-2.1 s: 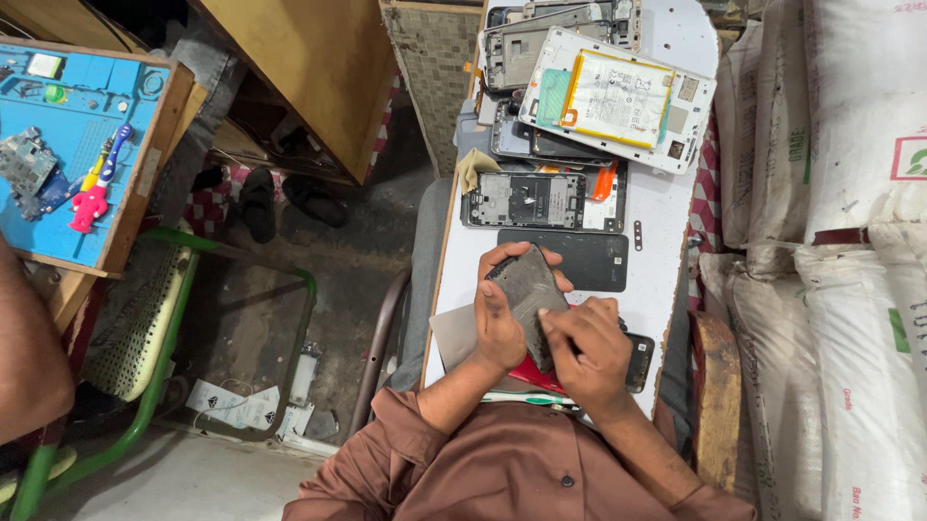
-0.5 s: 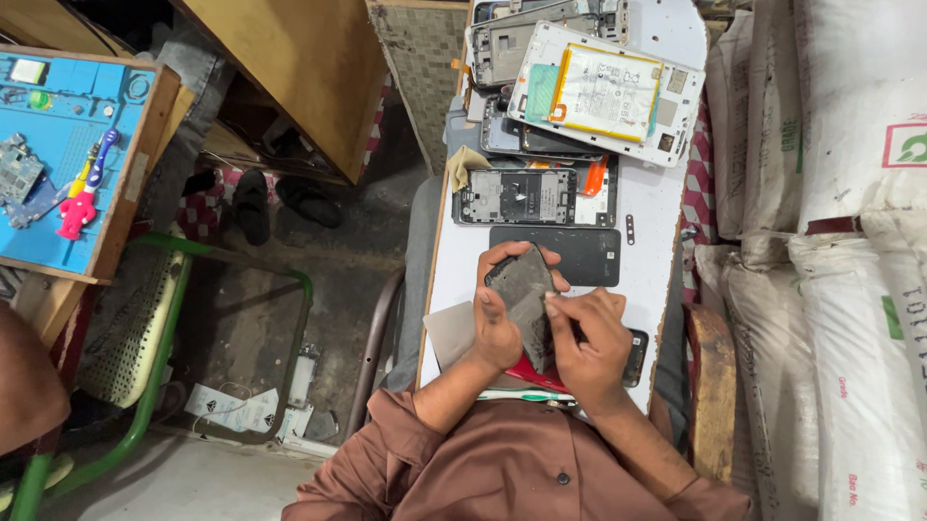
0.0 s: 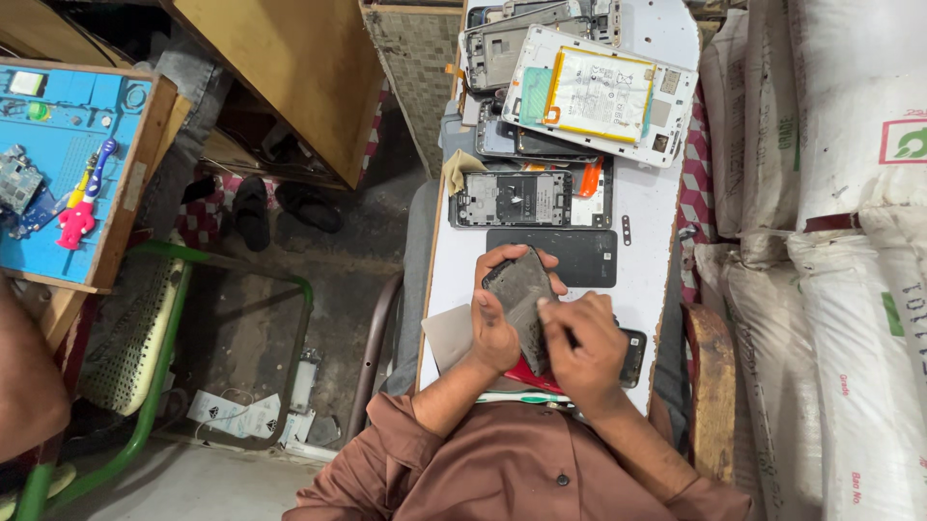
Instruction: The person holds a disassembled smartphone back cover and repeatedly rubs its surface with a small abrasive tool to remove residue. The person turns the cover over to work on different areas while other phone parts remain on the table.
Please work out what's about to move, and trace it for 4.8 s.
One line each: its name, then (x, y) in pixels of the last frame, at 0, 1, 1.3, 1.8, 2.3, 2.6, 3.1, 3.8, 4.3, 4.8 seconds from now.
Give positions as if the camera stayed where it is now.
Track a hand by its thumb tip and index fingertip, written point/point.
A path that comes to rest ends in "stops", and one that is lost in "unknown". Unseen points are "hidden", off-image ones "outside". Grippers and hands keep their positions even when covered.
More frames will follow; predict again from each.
small thin scraping tool: (542, 301) (554, 293) (541, 305) (537, 306) (559, 289) (556, 290) (532, 317) (526, 329) stops
right hand: (547, 312)/(545, 307) (554, 304)/(556, 302) (543, 317)/(544, 308) (541, 318)/(542, 312) (560, 300)/(563, 294) (556, 299)/(560, 301) (537, 326)/(539, 324) (524, 334)/(533, 339) (525, 343)/(523, 337) (527, 338)/(531, 332)

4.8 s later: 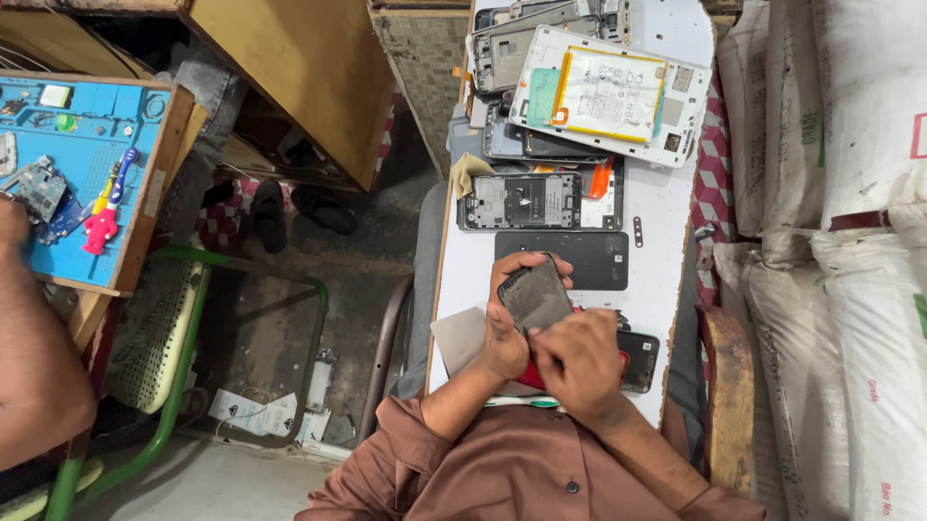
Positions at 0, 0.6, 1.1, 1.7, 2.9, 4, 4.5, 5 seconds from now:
small thin scraping tool: (533, 331) (554, 315) (534, 330) (535, 330) (543, 323) (563, 303) (552, 310) (565, 299)
right hand: (536, 341)/(540, 336) (552, 322)/(560, 318) (540, 335)/(548, 331) (540, 336)/(546, 330) (544, 331)/(551, 323) (560, 314)/(564, 308) (553, 318)/(559, 310) (567, 307)/(573, 299)

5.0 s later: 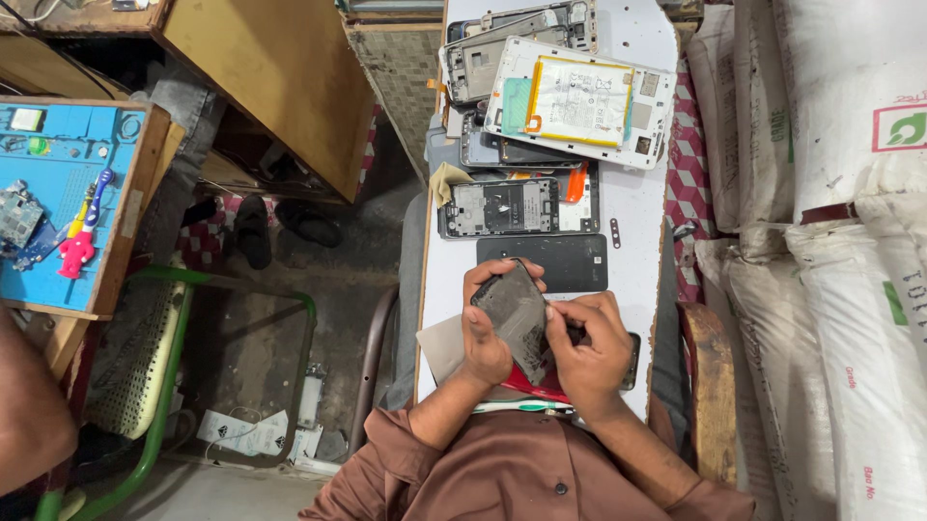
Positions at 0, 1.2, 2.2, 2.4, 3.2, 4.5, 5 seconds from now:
small thin scraping tool: (547, 302) (535, 312) (531, 318) (522, 323) (514, 330) stops
left hand: (470, 316)/(509, 270) (471, 315)/(508, 269) (453, 304)/(491, 261) stops
right hand: (550, 310)/(555, 302) (536, 320)/(543, 314) (533, 325)/(536, 317) (526, 331)/(530, 323) (517, 340)/(519, 331) stops

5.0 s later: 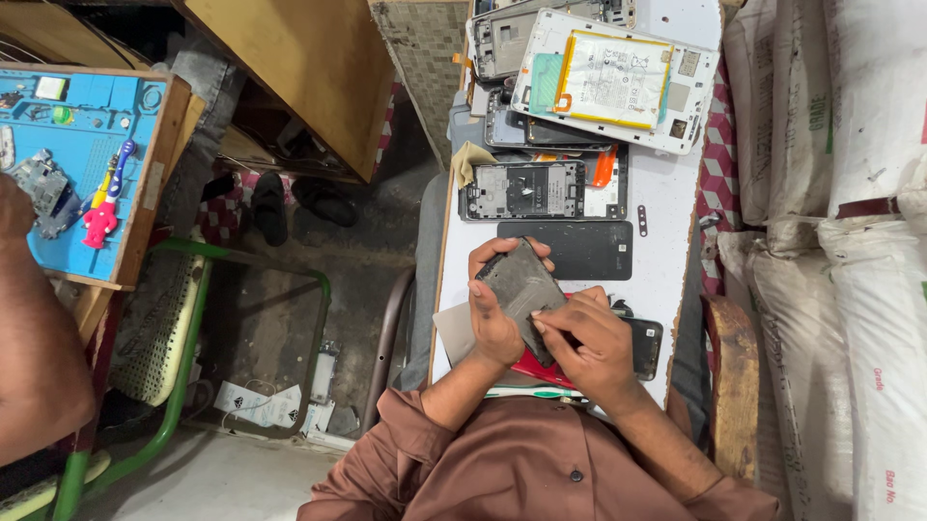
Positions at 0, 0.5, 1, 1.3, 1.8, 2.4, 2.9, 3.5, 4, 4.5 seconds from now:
gray metal phone cover plate: (527, 295) (526, 298) (525, 298) (528, 298) (528, 301) (523, 298) (508, 295) (467, 267) (470, 263) (510, 283)
small thin scraping tool: (535, 314) (531, 317) (534, 315) (541, 313) (573, 295) (541, 358) (527, 348) (498, 373) (510, 332) (565, 278)
left hand: (473, 289)/(511, 246) (472, 288)/(512, 245) (474, 290)/(512, 247) (473, 287)/(513, 244) (463, 282)/(510, 240) (446, 287)/(513, 238) (428, 283)/(500, 232) (387, 223)/(454, 178) (397, 207)/(482, 195) (441, 229)/(544, 235)
right hand: (536, 326)/(539, 318) (535, 329)/(536, 321) (535, 326)/(538, 320) (543, 322)/(545, 319) (593, 298)/(593, 291) (551, 364)/(551, 354) (552, 362)/(548, 356) (511, 379)/(504, 370) (527, 333)/(516, 331) (590, 280)/(577, 274)

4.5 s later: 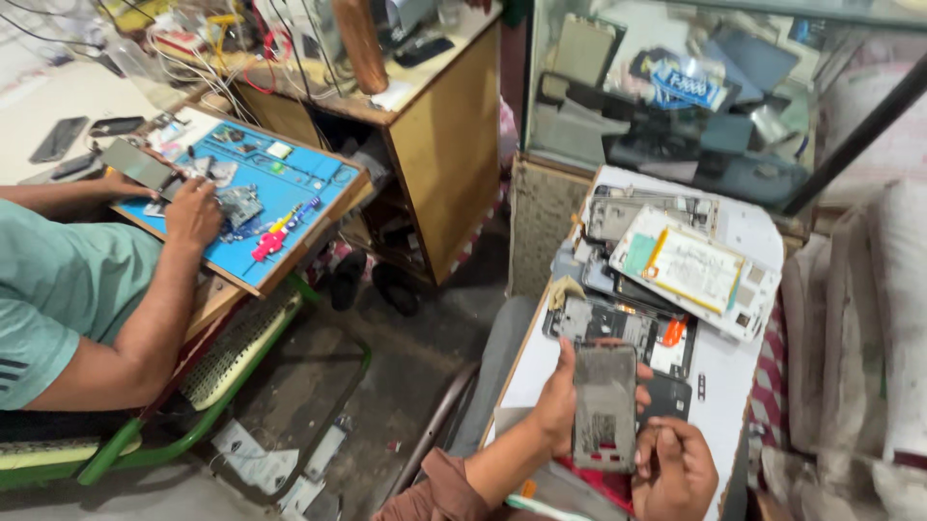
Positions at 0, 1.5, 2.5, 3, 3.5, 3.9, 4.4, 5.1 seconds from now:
gray metal phone cover plate: (604, 407) (631, 390) stops
small thin scraping tool: (645, 426) (679, 416) (656, 409) stops
left hand: (559, 340)/(643, 376) (596, 366)/(657, 361) (611, 378)/(641, 361) (615, 380)/(639, 366) stops
right hand: (669, 436)/(657, 426) (682, 424)/(689, 416) (656, 419)/(660, 410) stops

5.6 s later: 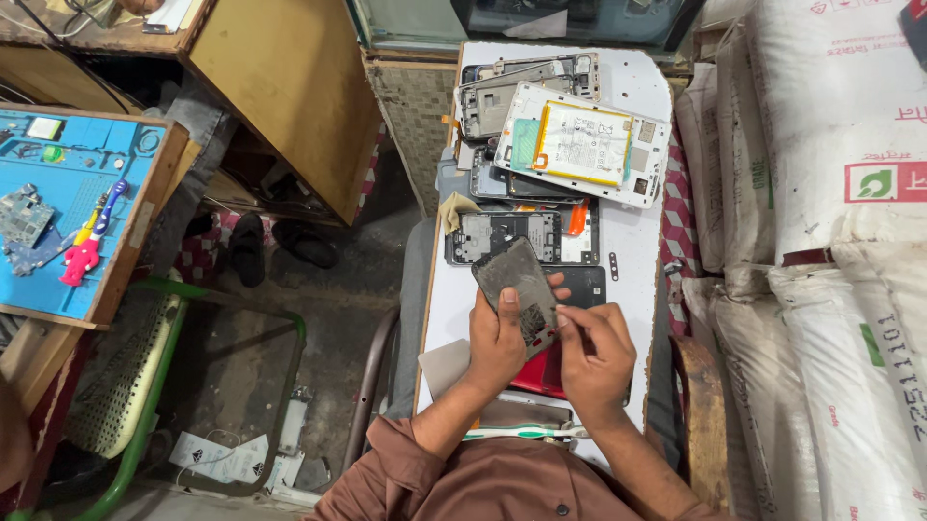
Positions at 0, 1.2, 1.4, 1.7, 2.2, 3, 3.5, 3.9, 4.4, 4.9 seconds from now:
small thin scraping tool: (556, 308) (548, 318) (545, 320) stops
left hand: (508, 288)/(529, 270) (509, 288)/(532, 270) (505, 285)/(528, 266) (501, 283)/(525, 264) (500, 282)/(523, 264) (497, 283)/(519, 263) (495, 282)/(521, 263) (496, 284)/(520, 265) (489, 281)/(509, 257) (492, 283)/(513, 256)

